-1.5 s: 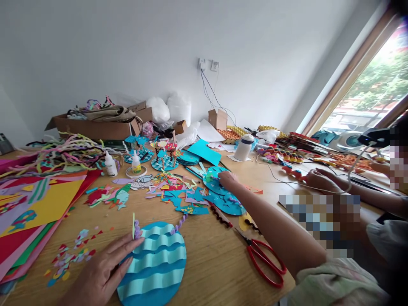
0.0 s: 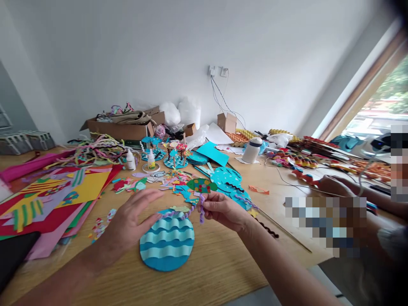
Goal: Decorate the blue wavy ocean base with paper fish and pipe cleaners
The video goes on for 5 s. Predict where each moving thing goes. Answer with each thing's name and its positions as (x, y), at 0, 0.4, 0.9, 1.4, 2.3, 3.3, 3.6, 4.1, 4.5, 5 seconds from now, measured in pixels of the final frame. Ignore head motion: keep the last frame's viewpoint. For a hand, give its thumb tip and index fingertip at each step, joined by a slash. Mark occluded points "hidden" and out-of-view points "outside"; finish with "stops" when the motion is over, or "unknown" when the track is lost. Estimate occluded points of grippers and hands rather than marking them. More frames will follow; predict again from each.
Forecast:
green spotted paper fish on purple pipe cleaner: (201, 186) (164, 231) (157, 243) (157, 240) (162, 222) (162, 228) (164, 229) (167, 225) (166, 227) (169, 225)
left hand: (160, 212)/(165, 195) (162, 223)/(169, 210) (151, 231)/(160, 233) (148, 230)/(158, 235) (158, 225)/(162, 224) (159, 232)/(161, 223) (161, 233)/(162, 231) (164, 231)/(166, 228) (163, 232)/(165, 234) (166, 233)/(169, 229)
right hand: (203, 204)/(201, 204) (181, 234)/(176, 237) (173, 235)/(171, 240) (163, 236)/(159, 238) (168, 231)/(169, 233) (167, 237)/(170, 238) (170, 238)/(172, 239) stops

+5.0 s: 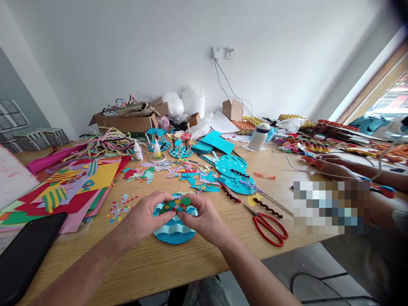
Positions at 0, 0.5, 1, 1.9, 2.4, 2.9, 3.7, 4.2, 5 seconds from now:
green spotted paper fish on purple pipe cleaner: (176, 205) (179, 199) (177, 203) (193, 218) (222, 190) (226, 202) hidden hidden (221, 201)
pale green paper fish on purple pipe cleaner: hidden hidden hidden hidden (176, 196) (174, 197) (180, 194) (180, 193) (166, 180)
left hand: (173, 211)/(176, 208) (174, 203)/(176, 205) (177, 206)/(176, 209) (174, 211)/(181, 198) (170, 209)/(174, 199) (163, 205)/(167, 199) (167, 200)/(172, 197) (178, 197)/(179, 191) (169, 183)/(170, 181)
right hand: (178, 213)/(178, 213) (176, 209)/(175, 209) (179, 211)/(179, 213) (197, 211)/(192, 213) (216, 198)/(219, 199) (230, 205)/(227, 204) (196, 196)/(191, 193) (191, 188)/(188, 192) (179, 189)/(180, 185)

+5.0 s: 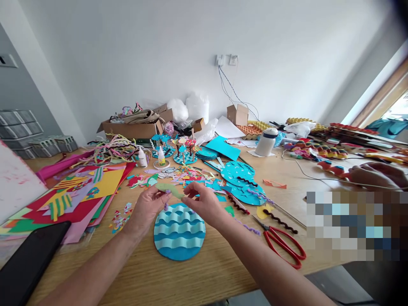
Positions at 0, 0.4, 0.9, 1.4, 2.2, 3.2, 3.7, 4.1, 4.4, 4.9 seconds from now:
blue yellow-marked paper fish on purple pipe cleaner: (208, 202) (208, 202) (208, 202) (208, 202) (208, 202) (208, 202) (190, 192) (187, 198) (186, 195) (190, 188)
left hand: (172, 193)/(173, 191) (169, 193)/(168, 192) (157, 192)/(161, 184) (171, 194)/(171, 194) (178, 194)/(177, 193) (167, 193)/(167, 191) (168, 193)/(166, 193) (167, 194)/(166, 194) (167, 194)/(165, 192) (164, 196)/(163, 194)
right hand: (183, 200)/(184, 196) (159, 211)/(164, 206) (171, 202)/(175, 200) (173, 219)/(172, 210) (171, 200)/(170, 198) (205, 206)/(201, 208) (208, 202)/(204, 207) (195, 202)/(202, 206) (198, 200)/(201, 204) (194, 197)/(195, 201)

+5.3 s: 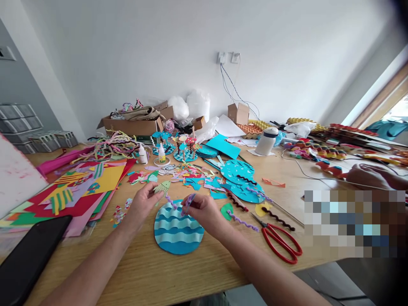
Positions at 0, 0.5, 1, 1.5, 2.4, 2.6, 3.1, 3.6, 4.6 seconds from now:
pale green paper fish on purple pipe cleaner: (163, 187) (162, 181) (165, 180) (153, 180) (159, 204) (157, 192) (167, 175) (168, 179) (152, 198)
blue yellow-marked paper fish on purple pipe cleaner: (187, 204) (177, 210) (195, 183) (189, 197) stops
left hand: (166, 192)/(164, 190) (165, 185)/(165, 185) (169, 186)/(167, 183) (159, 182)/(154, 178) (145, 191)/(154, 191) (144, 192)/(152, 190) (167, 194)/(169, 190) (171, 193)/(169, 193) (154, 204)/(154, 204)
right hand: (184, 208)/(182, 209) (173, 222)/(174, 223) (193, 200)/(196, 202) (204, 198)/(205, 200) (171, 182)/(175, 182) (175, 180)/(178, 180) (169, 197)/(173, 195) (167, 198)/(168, 197) (171, 207)/(171, 212)

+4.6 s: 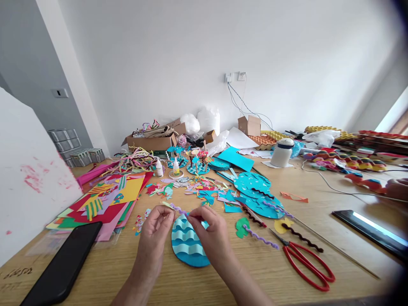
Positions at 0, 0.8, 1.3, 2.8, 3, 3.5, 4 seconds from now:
pale green paper fish on purple pipe cleaner: (171, 207) (180, 195) (183, 201) (178, 198) stops
left hand: (173, 212)/(173, 212) (189, 201)/(189, 200) (193, 200)/(188, 197) (178, 203)/(174, 206) (178, 204)/(176, 207) (181, 201)/(180, 203) (182, 206)/(183, 205)
right hand: (188, 216)/(188, 221) (186, 206)/(188, 209) (188, 208)/(185, 206) (200, 196)/(198, 199) (196, 203)/(194, 207) (260, 192)/(259, 191) (258, 188)/(260, 185)

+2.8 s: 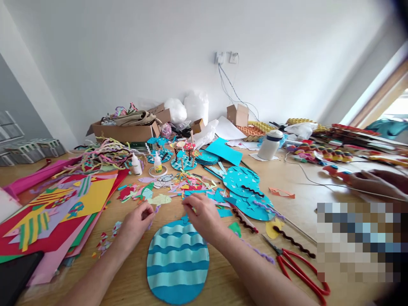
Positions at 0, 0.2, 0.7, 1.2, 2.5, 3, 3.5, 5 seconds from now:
blue red-spotted paper fish on dark pipe cleaner: hidden hidden (240, 185) (240, 185) (175, 207) (160, 214) (161, 230) (163, 264)
left hand: (157, 214)/(152, 218) (157, 215)/(155, 217) (159, 215)/(159, 216) (161, 219)/(163, 217) (172, 214)/(171, 214) (164, 229)/(166, 215) (152, 246)/(157, 244) (160, 288)/(161, 286)
right hand: (185, 204)/(182, 208) (179, 215)/(177, 219) (251, 191)/(250, 190) (248, 186)/(249, 182) (170, 237)/(170, 232) (166, 234)/(160, 233) (162, 255)/(160, 254) (161, 288)/(164, 283)

